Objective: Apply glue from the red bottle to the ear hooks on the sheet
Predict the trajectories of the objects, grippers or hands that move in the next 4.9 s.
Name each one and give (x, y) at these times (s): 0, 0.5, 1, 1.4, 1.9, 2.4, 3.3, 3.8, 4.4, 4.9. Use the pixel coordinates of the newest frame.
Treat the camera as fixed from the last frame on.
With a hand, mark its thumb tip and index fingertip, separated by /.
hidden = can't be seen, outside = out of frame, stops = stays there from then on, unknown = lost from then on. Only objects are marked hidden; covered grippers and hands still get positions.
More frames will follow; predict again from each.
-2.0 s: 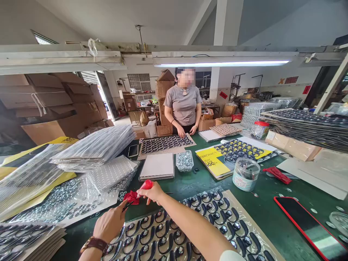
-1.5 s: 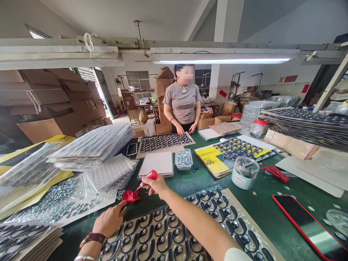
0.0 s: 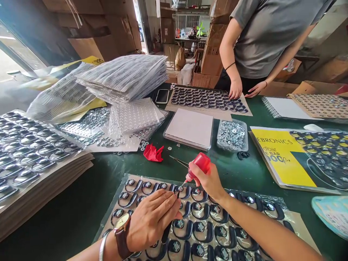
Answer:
red glue bottle: (199, 165) (193, 172) (194, 172) (195, 171) (198, 170) (198, 170) hidden hidden (216, 180) (193, 149)
black tweezers: (171, 220) (176, 217) (176, 217) (176, 219) (170, 218) (168, 215) (147, 201) (119, 228) outside (128, 207)
left hand: (179, 215)/(184, 204) (181, 219)/(185, 207) (182, 218)/(185, 206) (181, 218)/(184, 206) (178, 210)/(185, 201) (176, 207)/(183, 200) (164, 196)/(169, 193) unknown
right hand: (189, 163)/(192, 175) (182, 176)/(183, 176) (182, 176)/(184, 179) (184, 174)/(186, 178) (186, 172)/(189, 179) (186, 173)/(190, 182) unknown

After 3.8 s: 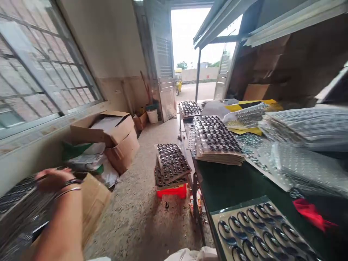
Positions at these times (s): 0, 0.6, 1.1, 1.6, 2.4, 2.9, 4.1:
black tweezers: (274, 205) (249, 193) (284, 202) outside outside outside outside

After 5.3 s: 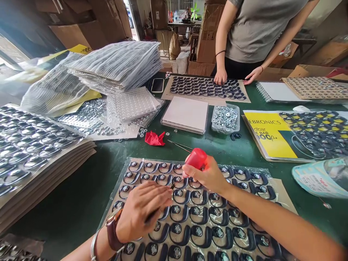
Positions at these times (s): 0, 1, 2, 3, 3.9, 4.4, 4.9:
red glue bottle: (195, 160) (193, 177) (198, 173) (198, 175) (195, 179) (193, 177) (193, 193)
black tweezers: (158, 205) (172, 227) (171, 221) (162, 215) (157, 200) (154, 200) (164, 253)
left hand: (168, 201)/(175, 195) (177, 226)/(182, 213) (175, 222)/(183, 211) (172, 210)/(181, 204) (169, 199)/(175, 197) (168, 200)/(173, 198) (173, 253)/(178, 237)
right hand: (182, 168)/(186, 171) (181, 183)/(183, 184) (186, 177)/(188, 183) (185, 179)/(189, 185) (183, 185)/(185, 184) (178, 189)/(188, 192) (179, 201)/(183, 202)

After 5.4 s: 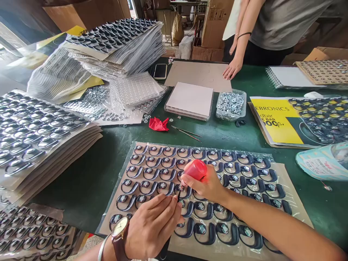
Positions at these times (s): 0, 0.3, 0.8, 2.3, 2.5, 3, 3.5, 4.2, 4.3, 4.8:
red glue bottle: (195, 171) (196, 170) (196, 171) (198, 170) (196, 173) (202, 179) (197, 188) (202, 186) stops
black tweezers: (172, 221) (173, 220) (174, 217) (162, 210) (156, 201) (167, 243) (171, 244) (171, 245) (171, 245) (167, 243)
left hand: (178, 220)/(183, 207) (178, 220)/(183, 207) (177, 220)/(182, 207) (172, 204)/(181, 198) (170, 196)/(177, 194) (175, 242)/(180, 228) (179, 243)/(184, 230) (180, 243)/(184, 229) (179, 242)/(184, 230) (178, 238)/(184, 229)
right hand: (182, 177)/(185, 178) (184, 175)/(186, 178) (184, 176)/(186, 177) (186, 174)/(189, 181) (183, 180)/(186, 180) (189, 184)/(191, 187) (184, 196)/(186, 192) (188, 191)/(191, 193) (188, 192)/(192, 194) (189, 193)/(192, 196)

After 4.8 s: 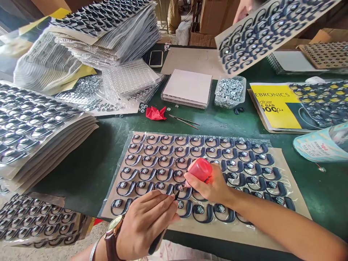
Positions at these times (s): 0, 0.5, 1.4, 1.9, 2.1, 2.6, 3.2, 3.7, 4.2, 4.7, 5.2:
red glue bottle: (199, 171) (197, 175) (199, 191) (198, 194) (199, 193) (203, 192) (203, 193) (201, 205) (232, 188) (228, 203) (230, 205)
black tweezers: (165, 221) (152, 201) (164, 252) (167, 253) (167, 253) (166, 251) (160, 250) (148, 226) (158, 252) (195, 256) (198, 253)
left hand: (176, 217)/(182, 208) (167, 195)/(175, 195) (175, 252)/(179, 235) (175, 250)/(180, 233) (176, 248)/(181, 234) (176, 247)/(181, 232) (171, 243)/(181, 234) (165, 218)/(173, 220) (170, 234)/(182, 231) (205, 258)/(206, 241) (205, 258)/(208, 241)
right hand: (186, 176)/(189, 180) (183, 182)/(186, 182) (184, 201)/(188, 199) (182, 204)/(188, 201) (184, 200)/(190, 200) (187, 197)/(193, 199) (187, 198)/(191, 199) (184, 218)/(189, 213) (223, 197)/(214, 193) (211, 210)/(212, 202) (213, 211)/(216, 207)

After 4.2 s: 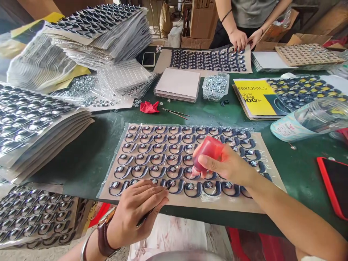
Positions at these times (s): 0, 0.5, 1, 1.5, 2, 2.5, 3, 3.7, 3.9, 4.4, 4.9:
red glue bottle: (208, 153) (210, 173) (212, 173) (213, 171) (215, 169) (212, 176) (225, 158) (205, 152) (204, 153) (209, 151) (208, 151)
black tweezers: (150, 211) (182, 215) (185, 213) (189, 202) (186, 202) (170, 198) (175, 205) (186, 189) stops
left hand: (160, 199)/(171, 195) (191, 216)/(192, 205) (191, 216)/(194, 204) (194, 210)/(194, 203) (190, 207)/(195, 199) (182, 191)/(191, 191) (183, 198)/(194, 197) (190, 190)/(192, 181) (191, 190)/(193, 181) (190, 188)/(193, 181) (189, 187)/(192, 180)
right hand: (200, 159)/(196, 160) (195, 179)/(198, 175) (197, 179)/(200, 177) (198, 175)/(204, 177) (200, 173)/(204, 174) (197, 186)/(201, 183) (223, 171)/(214, 170) (193, 159)/(196, 157) (192, 160)/(196, 159) (196, 156)/(201, 157) (196, 155)/(200, 157)

